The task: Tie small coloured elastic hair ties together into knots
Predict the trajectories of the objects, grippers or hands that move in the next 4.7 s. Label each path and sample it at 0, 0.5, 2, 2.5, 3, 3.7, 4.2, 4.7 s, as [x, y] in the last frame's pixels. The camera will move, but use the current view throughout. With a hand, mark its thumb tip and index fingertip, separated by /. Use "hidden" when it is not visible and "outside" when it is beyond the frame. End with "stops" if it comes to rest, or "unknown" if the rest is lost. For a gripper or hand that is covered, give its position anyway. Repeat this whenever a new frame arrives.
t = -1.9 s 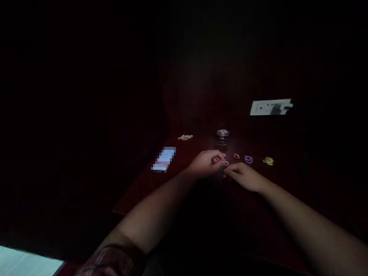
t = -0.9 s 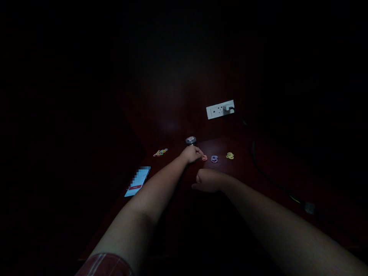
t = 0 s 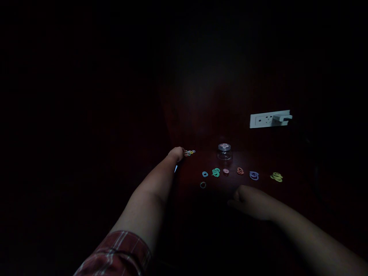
yellow hair tie: hidden hidden [228, 180] [234, 182] [235, 185] [237, 182] stops
left hand: [187, 156]/[186, 155] [189, 157]/[188, 155] [231, 182]/[231, 177] [236, 185]/[235, 181] [238, 189]/[236, 185] [236, 186]/[234, 181] [235, 185]/[235, 180] [235, 185]/[236, 183]
right hand: [230, 202]/[241, 209] [231, 202]/[241, 209] [228, 181]/[232, 191] [231, 184]/[235, 193] [234, 189]/[239, 190] [238, 180]/[241, 184] [238, 180]/[241, 182] [235, 183]/[240, 185]

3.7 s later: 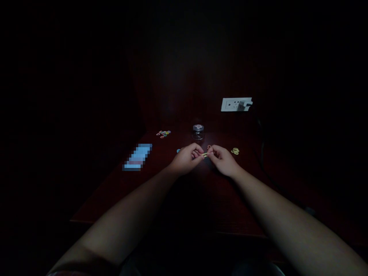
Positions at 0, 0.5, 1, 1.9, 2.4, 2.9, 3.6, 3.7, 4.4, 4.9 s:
right hand: [207, 153]/[209, 157] [207, 153]/[209, 154] [204, 155]/[208, 157] stops

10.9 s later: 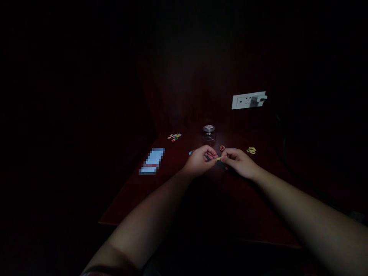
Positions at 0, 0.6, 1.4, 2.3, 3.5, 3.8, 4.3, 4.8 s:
right hand: [220, 158]/[224, 162] [219, 160]/[224, 164] [219, 160]/[222, 155] [220, 157]/[221, 156] [220, 157]/[220, 158] stops

